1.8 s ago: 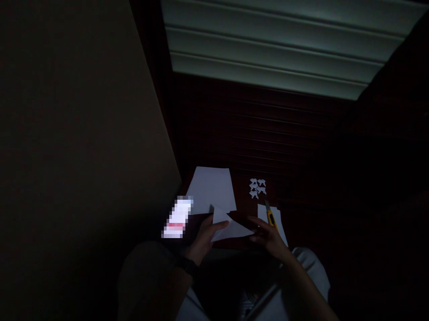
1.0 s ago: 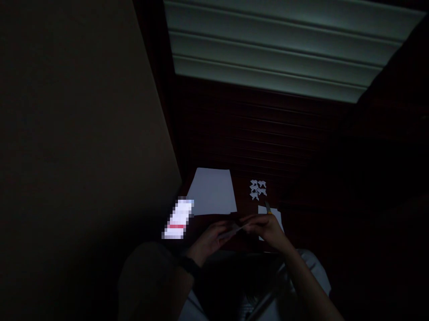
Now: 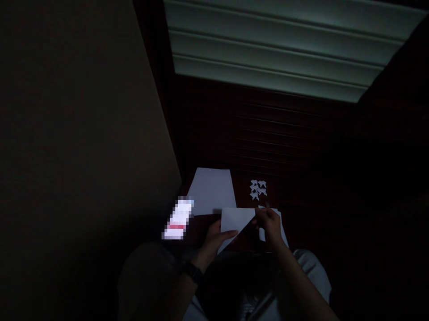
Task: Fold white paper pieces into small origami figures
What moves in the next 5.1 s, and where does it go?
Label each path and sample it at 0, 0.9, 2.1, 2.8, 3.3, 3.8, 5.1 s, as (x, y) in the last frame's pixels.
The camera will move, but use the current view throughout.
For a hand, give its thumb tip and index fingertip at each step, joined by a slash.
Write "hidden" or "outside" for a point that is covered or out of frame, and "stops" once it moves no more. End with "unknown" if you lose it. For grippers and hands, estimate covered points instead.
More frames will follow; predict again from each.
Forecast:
creased white origami paper square: (233, 222) (230, 226) (229, 223) (239, 216) (247, 213) (237, 220) (234, 224)
left hand: (236, 232)/(235, 221) (228, 237)/(227, 224) (227, 236)/(226, 223) (226, 233)/(224, 224) (225, 233)/(223, 224) (219, 219)/(227, 219) (225, 240)/(229, 236)
right hand: (259, 210)/(257, 214) (251, 229)/(251, 222) (237, 226)/(239, 235) (249, 221)/(250, 228) (257, 219)/(258, 226) (250, 224)/(252, 230) (253, 227)/(255, 236)

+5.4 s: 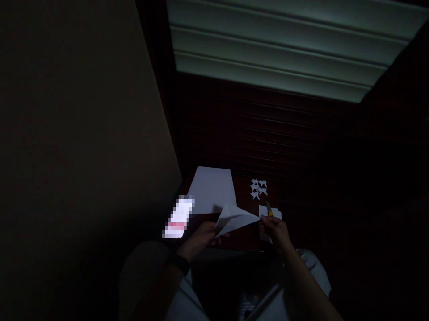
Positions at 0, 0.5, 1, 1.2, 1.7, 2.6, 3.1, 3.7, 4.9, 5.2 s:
creased white origami paper square: (233, 218) (237, 223) (235, 227) (237, 230) (236, 239) (234, 229) (235, 240) (232, 249) stops
left hand: (225, 231)/(228, 232) (226, 223)/(227, 223) (227, 223)/(232, 220) (229, 228)/(234, 223) (229, 233)/(232, 224) (224, 219)/(226, 216) (230, 226)/(228, 215) (231, 227)/(230, 222) stops
right hand: (265, 217)/(263, 220) (248, 225)/(248, 214) (248, 231)/(245, 222) (246, 231)/(243, 225) (246, 235)/(241, 226) (245, 241)/(241, 228) (243, 229)/(245, 213) (237, 225)/(238, 228) stops

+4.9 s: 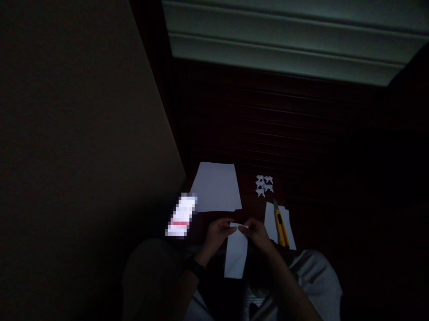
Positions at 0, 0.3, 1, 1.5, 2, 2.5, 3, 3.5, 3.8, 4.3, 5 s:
creased white origami paper square: (236, 251) (236, 251) (237, 252) (238, 253) (239, 251) (239, 251) (239, 251) (239, 252) (239, 251) (239, 251) (241, 243)
right hand: (242, 227)/(245, 228) (242, 227)/(245, 227) (242, 228)/(243, 223) (242, 228)/(243, 222) (244, 225)/(245, 220) (244, 225)/(245, 220) (244, 225)/(244, 221) (243, 225)/(244, 221) (244, 225)/(245, 221) (247, 222)/(245, 220) (247, 218)/(244, 226)

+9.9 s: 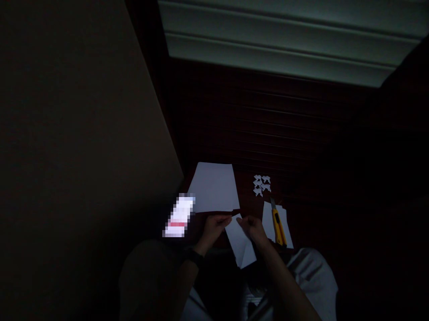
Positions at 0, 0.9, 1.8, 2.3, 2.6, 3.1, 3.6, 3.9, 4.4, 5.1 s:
creased white origami paper square: (240, 241) (238, 233) (234, 224) (237, 222) (237, 221) (237, 219) (238, 217) stops
left hand: (231, 220)/(233, 217) (226, 215)/(226, 211) (227, 215)/(230, 217) (228, 218)/(232, 219) (227, 216)/(231, 216) (230, 218)/(232, 218) (229, 217)/(231, 211) (231, 219)/(233, 211) stops

